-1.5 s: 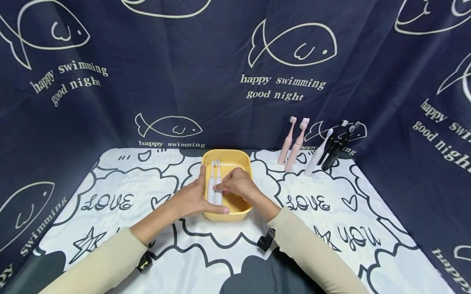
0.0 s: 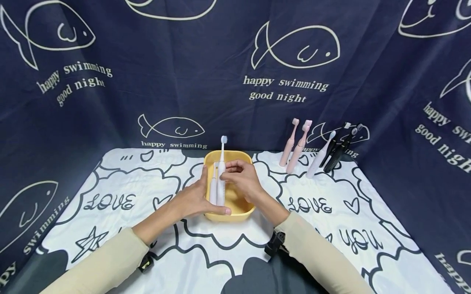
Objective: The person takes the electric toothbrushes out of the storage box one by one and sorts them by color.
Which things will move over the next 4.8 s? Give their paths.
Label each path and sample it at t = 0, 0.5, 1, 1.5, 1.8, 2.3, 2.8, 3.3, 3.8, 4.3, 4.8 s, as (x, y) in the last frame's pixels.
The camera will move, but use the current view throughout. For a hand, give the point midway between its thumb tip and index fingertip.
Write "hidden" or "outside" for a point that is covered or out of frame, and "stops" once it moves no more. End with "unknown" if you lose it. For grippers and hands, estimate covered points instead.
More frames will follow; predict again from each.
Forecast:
white electric toothbrush with wide head: (222, 171) (230, 167) (242, 164) (255, 163) (263, 162) (274, 161) (284, 161) (294, 161) (301, 162) (305, 160) (309, 160)
right hand: (226, 172) (235, 168) (247, 166) (261, 164) (269, 165) (281, 164) (291, 163) (301, 163) (307, 163) (311, 162) (314, 161)

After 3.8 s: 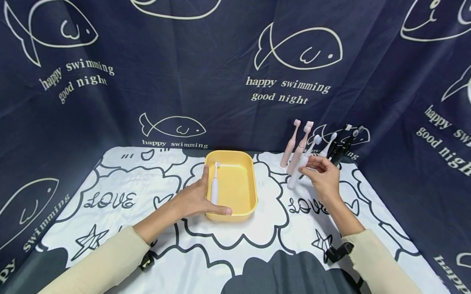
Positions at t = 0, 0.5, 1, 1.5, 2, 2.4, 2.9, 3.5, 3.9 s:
right hand: (308, 164) (312, 164) (315, 162) (314, 166) (314, 176) (311, 185) (299, 184) (285, 180) (279, 181)

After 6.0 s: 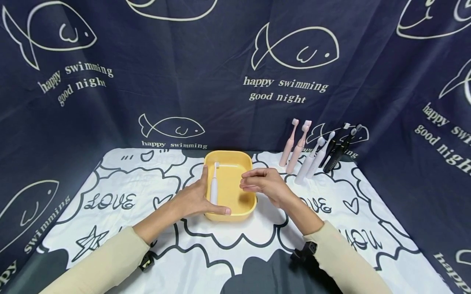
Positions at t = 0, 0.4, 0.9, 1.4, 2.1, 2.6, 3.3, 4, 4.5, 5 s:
white electric toothbrush with small head: (214, 185) (214, 185) (214, 185) (214, 185) (215, 185) (214, 185) (215, 185) (217, 182) (222, 177) (239, 168)
right hand: (247, 180) (238, 181) (233, 180) (225, 181) (220, 183) (219, 188) (219, 190) (221, 185) (226, 178) (245, 166)

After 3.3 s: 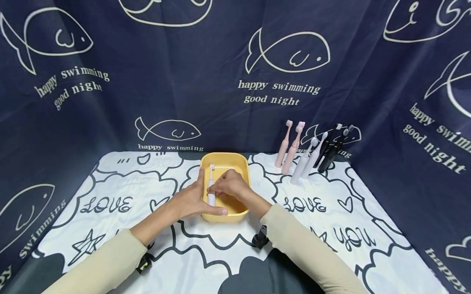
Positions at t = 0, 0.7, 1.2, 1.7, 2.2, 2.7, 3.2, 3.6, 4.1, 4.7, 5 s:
white electric toothbrush with small head: (211, 186) (214, 183) (218, 178) (235, 168) (247, 165) (258, 163) (272, 161) (285, 162) (299, 162) (316, 161) (320, 162)
right hand: (216, 191) (217, 186) (222, 179) (240, 167) (253, 164) (265, 163) (280, 163) (290, 165) (304, 166) (321, 165) (326, 166)

